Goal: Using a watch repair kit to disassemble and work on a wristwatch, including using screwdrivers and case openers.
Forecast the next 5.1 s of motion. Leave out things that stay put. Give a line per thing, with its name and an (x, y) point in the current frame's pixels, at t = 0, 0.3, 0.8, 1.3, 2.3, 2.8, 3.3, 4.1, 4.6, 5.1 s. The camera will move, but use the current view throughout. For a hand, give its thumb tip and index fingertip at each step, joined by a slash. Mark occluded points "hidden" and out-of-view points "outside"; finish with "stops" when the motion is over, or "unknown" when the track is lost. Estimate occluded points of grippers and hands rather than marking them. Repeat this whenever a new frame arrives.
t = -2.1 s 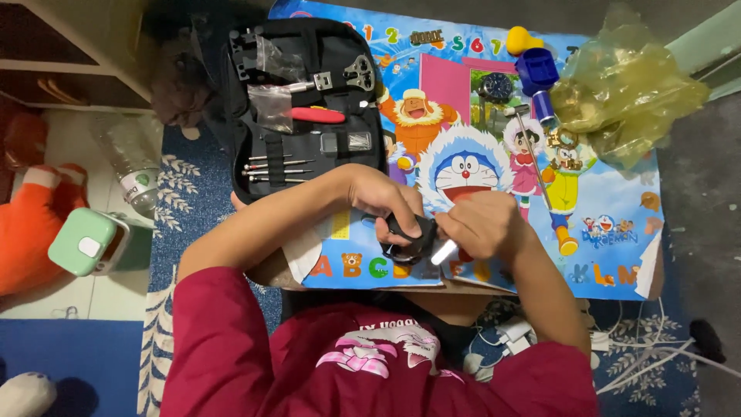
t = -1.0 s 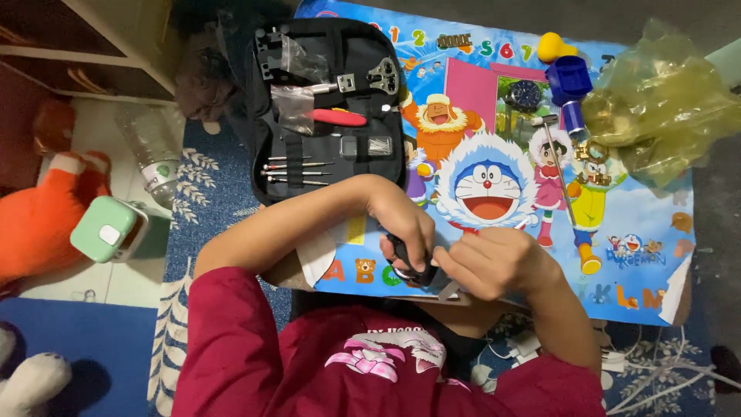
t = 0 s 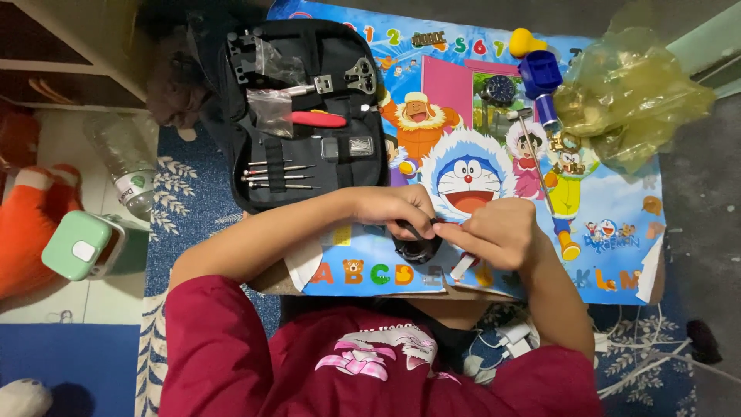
black wristwatch: (417, 243) (418, 240) (431, 157) (434, 158) (441, 150) (443, 161) (440, 179) (431, 189) (424, 199) (418, 189)
metal tweezers: (463, 265) (455, 258) (457, 186) hidden hidden hidden hidden hidden (449, 231) (434, 231)
left hand: (430, 237)/(397, 236) (427, 224)/(401, 230) (446, 182)/(428, 187) (445, 182)/(432, 185) (436, 145)/(442, 154) (441, 157)/(448, 148) (454, 198)/(451, 165) (440, 193)/(450, 168) (442, 214)/(453, 187) (434, 214)/(438, 190)
right hand: (445, 222)/(452, 229) (445, 215)/(445, 216) (446, 191)/(453, 168) (447, 181)/(458, 180) (437, 165)/(438, 169) (460, 166)/(469, 150) (454, 183)/(458, 161) (452, 188)/(449, 181) (445, 206)/(452, 195) (435, 212)/(439, 199)

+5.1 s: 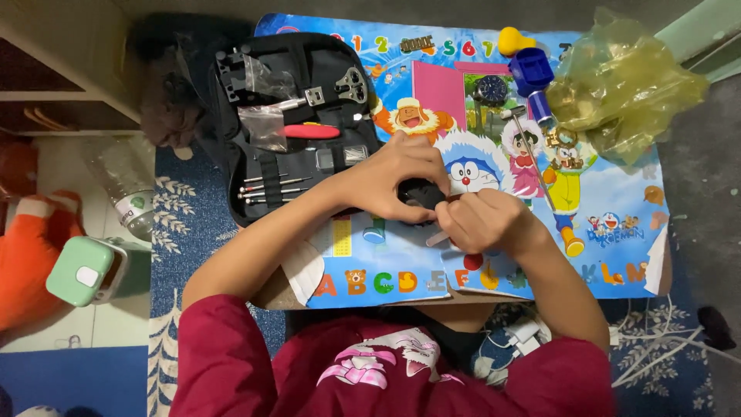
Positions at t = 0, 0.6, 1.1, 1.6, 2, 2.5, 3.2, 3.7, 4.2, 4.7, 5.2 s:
black wristwatch: (420, 196) (426, 206) (414, 222) (417, 220) (417, 228) (423, 201) (431, 198) (440, 200) (427, 219) (426, 223) (434, 212)
metal tweezers: (439, 237) (451, 247) (445, 261) (446, 259) (442, 263) (463, 243) (465, 216) (470, 220) (463, 231) (457, 238) (467, 205)
left hand: (437, 220)/(440, 196) (440, 226)/(446, 199) (430, 248)/(435, 214) (420, 236)/(437, 212) (421, 246)/(428, 221) (435, 234)/(427, 189) (446, 216)/(433, 197) (447, 203)/(449, 176) (434, 216)/(432, 205) (431, 216)/(423, 213) (448, 179)/(430, 184)
right hand: (438, 218)/(442, 205) (457, 226)/(438, 205) (449, 238)/(439, 223) (458, 236)/(439, 220) (453, 242)/(436, 225) (441, 216)/(444, 192) (443, 199)/(443, 191) (460, 187)/(460, 180) (442, 202)/(450, 207) (442, 206)/(448, 213) (437, 191)/(445, 189)

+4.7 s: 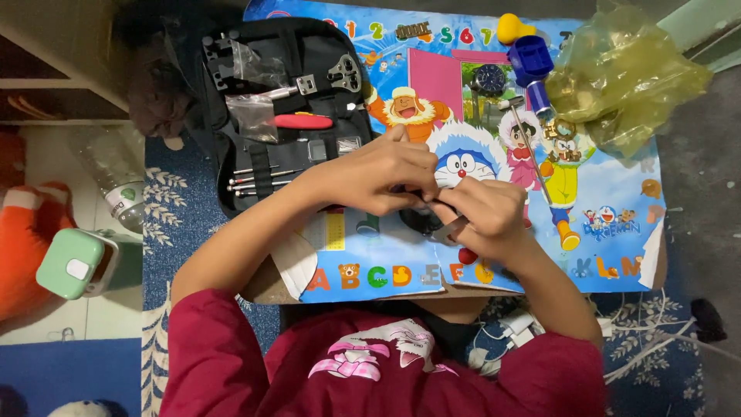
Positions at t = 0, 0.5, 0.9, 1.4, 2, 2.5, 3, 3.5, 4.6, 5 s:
black wristwatch: (419, 213) (427, 202) (429, 207) (426, 213) (432, 203) (428, 205) (421, 220) (442, 210) (477, 197) (485, 195)
metal tweezers: (450, 228) (462, 194) (459, 190) (450, 189) hidden hidden hidden hidden (525, 203) (531, 205)
left hand: (424, 205)/(416, 202) (442, 168)/(424, 173) (435, 171)/(421, 175) (423, 189)/(422, 191) (429, 174)/(431, 170) (429, 173)/(421, 180) (419, 192)/(410, 192) (445, 192)/(424, 180) (458, 189)/(472, 172) (460, 190)/(475, 171)
right hand: (436, 196)/(441, 202) (431, 180)/(439, 179) (437, 178)/(440, 182) (442, 185)/(448, 196) (445, 178)/(440, 180) (435, 178)/(436, 186) (426, 189)/(427, 196) (447, 183)/(445, 184) (500, 180)/(500, 166) (509, 180)/(506, 165)

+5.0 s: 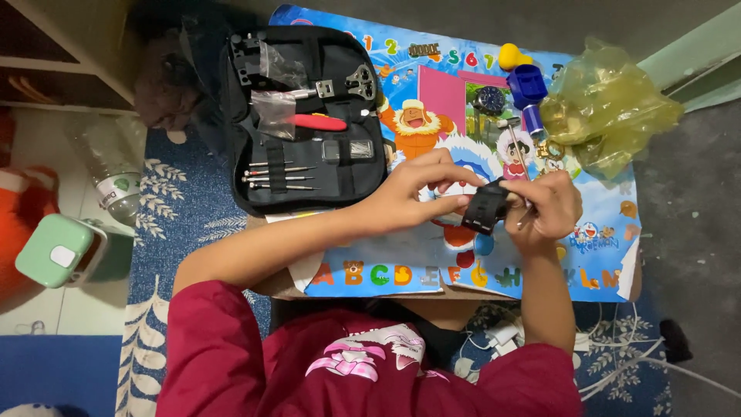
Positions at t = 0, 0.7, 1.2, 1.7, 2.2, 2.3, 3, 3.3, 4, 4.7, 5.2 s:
black wristwatch: (485, 206) (451, 181) (451, 192) (449, 188) (458, 174) (460, 167) (464, 171) (449, 147) (436, 118) (446, 148) (447, 146)
metal tweezers: (524, 217) hidden hidden hidden (506, 179) hidden hidden hidden hidden hidden (518, 145)
left hand: (464, 200)/(479, 183) (440, 173)/(445, 142) (431, 160)/(441, 175) (430, 199)/(458, 158) (428, 180)/(435, 146) (431, 173)/(434, 141) (446, 184)/(455, 146) (441, 152)/(443, 120) (426, 138)/(431, 90) (437, 169)/(440, 129) (434, 168)/(434, 142)
right hand: (506, 193)/(502, 181) (467, 163)/(472, 158) (465, 174)/(451, 176) (451, 201)/(460, 186) (467, 184)/(473, 168) (471, 169)/(470, 157) (482, 145)/(475, 158) (485, 145)/(470, 144) (478, 163)/(464, 131) (447, 176)/(463, 161) (450, 181)/(442, 140)

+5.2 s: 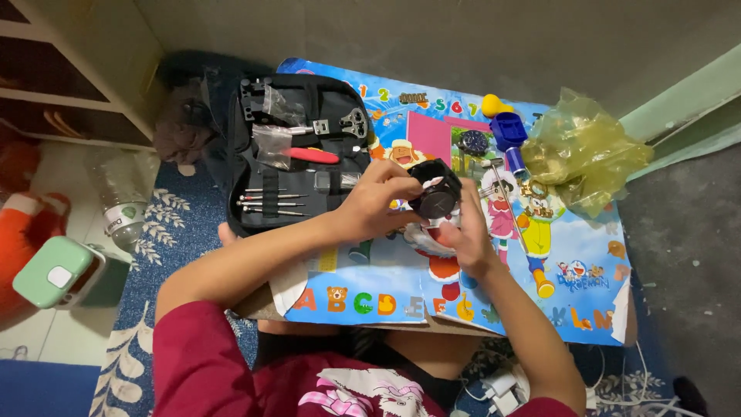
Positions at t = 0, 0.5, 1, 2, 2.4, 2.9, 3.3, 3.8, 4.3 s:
black wristwatch: (435, 193) (435, 214) (425, 203) (396, 182) (403, 192) (400, 190) (404, 203) (405, 203) (411, 207)
left hand: (425, 213)/(424, 189) (418, 216)/(419, 222) (420, 218)/(410, 220) (417, 189)/(419, 140) (422, 185)/(418, 133) (425, 180)/(420, 134) (422, 191)/(432, 150) (427, 190)/(432, 154) (429, 211)/(450, 214)
right hand: (438, 225)/(432, 189) (457, 219)/(435, 203) (444, 211)/(451, 178) (392, 229)/(417, 182) (402, 232)/(421, 195) (406, 222)/(417, 204) (426, 209)/(430, 189) (418, 217)/(414, 205) (420, 215)/(422, 225)

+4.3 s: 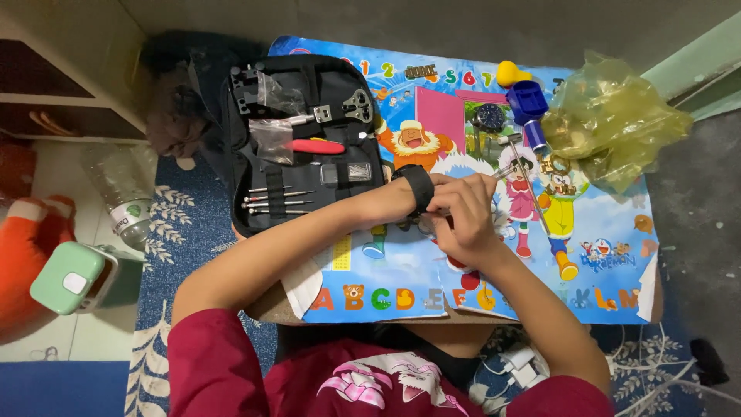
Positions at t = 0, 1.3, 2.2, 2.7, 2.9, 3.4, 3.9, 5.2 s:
black wristwatch: (415, 190) (413, 192) (412, 188) (430, 203) (431, 202) (422, 207) (423, 224) (419, 244)
left hand: (435, 192)/(457, 194) (432, 206)/(439, 213) (435, 197)/(452, 181) (417, 217)/(442, 195) (432, 201)/(435, 193) (424, 195)/(420, 207) (422, 205)/(414, 220) (413, 228)/(403, 232)
right hand: (425, 199)/(428, 210) (422, 202)/(433, 192) (424, 191)/(427, 195) (443, 195)/(439, 211) (444, 193)/(441, 210) (465, 175)/(460, 186) (434, 223)/(437, 208) (434, 253)/(441, 254)

